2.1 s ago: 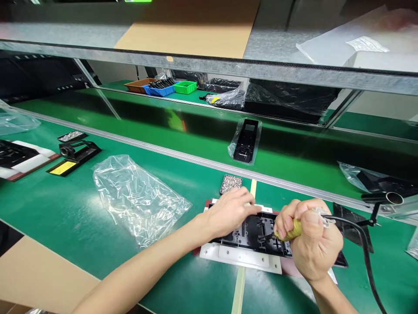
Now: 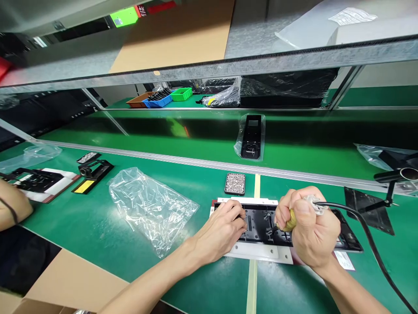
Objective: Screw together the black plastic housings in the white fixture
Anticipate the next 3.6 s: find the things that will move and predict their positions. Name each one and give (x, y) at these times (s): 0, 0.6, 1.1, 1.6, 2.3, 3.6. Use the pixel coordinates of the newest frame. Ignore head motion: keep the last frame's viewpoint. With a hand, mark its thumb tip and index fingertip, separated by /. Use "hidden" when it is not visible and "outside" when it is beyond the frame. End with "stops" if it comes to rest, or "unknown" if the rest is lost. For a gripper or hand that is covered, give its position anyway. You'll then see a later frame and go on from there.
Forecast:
left hand: (247, 227)/(247, 231) (239, 236)/(248, 234) (231, 184)/(232, 186) (233, 182)/(233, 187) (243, 212)/(244, 216) (243, 223)/(246, 216)
right hand: (296, 199)/(293, 209) (293, 203)/(291, 212) (291, 204)/(289, 213) (292, 203)/(289, 215) (285, 205)/(280, 218) (286, 206)/(282, 215)

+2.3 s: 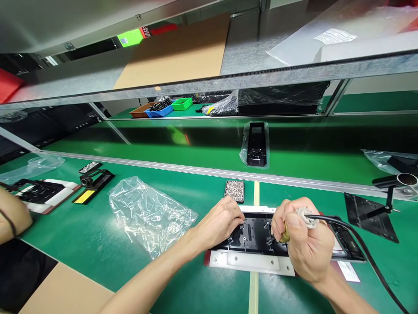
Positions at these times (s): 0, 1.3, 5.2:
corded soldering iron with yellow handle: (287, 232) (288, 232) (249, 210)
left hand: (244, 220)/(244, 224) (244, 232)/(247, 224) unknown
right hand: (285, 213)/(280, 226) (286, 213)/(283, 223) (230, 202)/(241, 204)

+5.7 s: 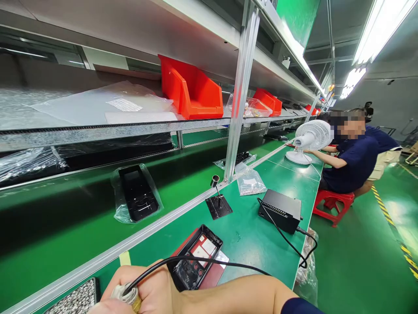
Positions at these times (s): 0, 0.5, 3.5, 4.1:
corded soldering iron with yellow handle: (129, 300) (151, 288) (167, 278) (182, 266)
right hand: outside (128, 287)/(139, 305) (149, 265)/(160, 285) (170, 242)/(183, 263)

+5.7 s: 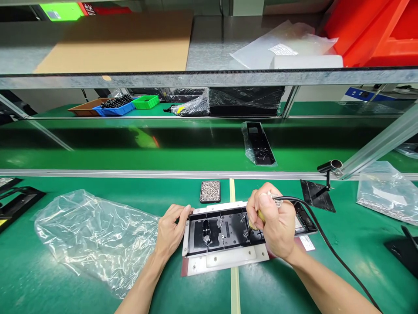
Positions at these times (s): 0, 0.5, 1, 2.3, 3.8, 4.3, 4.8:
corded soldering iron with yellow handle: (261, 215) (260, 216) hidden (291, 210) (285, 215) stops
left hand: (189, 209)/(195, 211) (189, 210)/(195, 211) (186, 212)/(190, 213) (206, 203)/(209, 214) stops
right hand: (259, 193)/(256, 213) (258, 194)/(256, 213) (252, 195)/(251, 207) (303, 173)/(308, 200) (298, 176)/(303, 207) (300, 178)/(308, 209) (299, 177)/(304, 208)

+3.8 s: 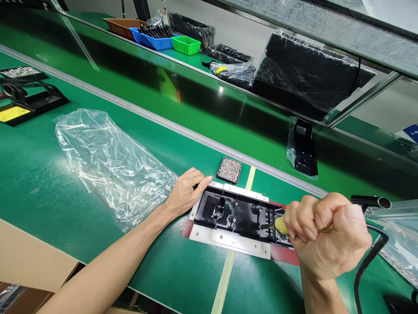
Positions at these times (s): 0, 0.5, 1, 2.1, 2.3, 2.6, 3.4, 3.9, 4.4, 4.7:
right hand: (339, 197)/(323, 227) (341, 200)/(328, 232) (340, 199)/(325, 229) (340, 201)/(324, 233) (343, 200)/(325, 236) (346, 202)/(326, 236) (344, 203)/(324, 236) (339, 204)/(323, 236) stops

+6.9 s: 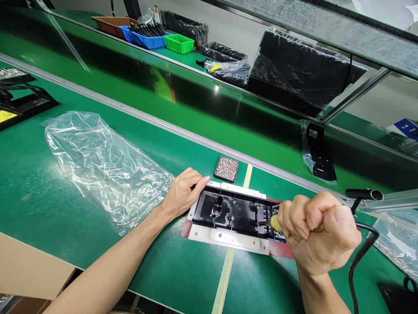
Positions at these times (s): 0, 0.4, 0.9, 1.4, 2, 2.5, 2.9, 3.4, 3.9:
left hand: (208, 179)/(207, 189) (208, 179)/(207, 190) (209, 182)/(213, 182) (222, 214)/(229, 209) stops

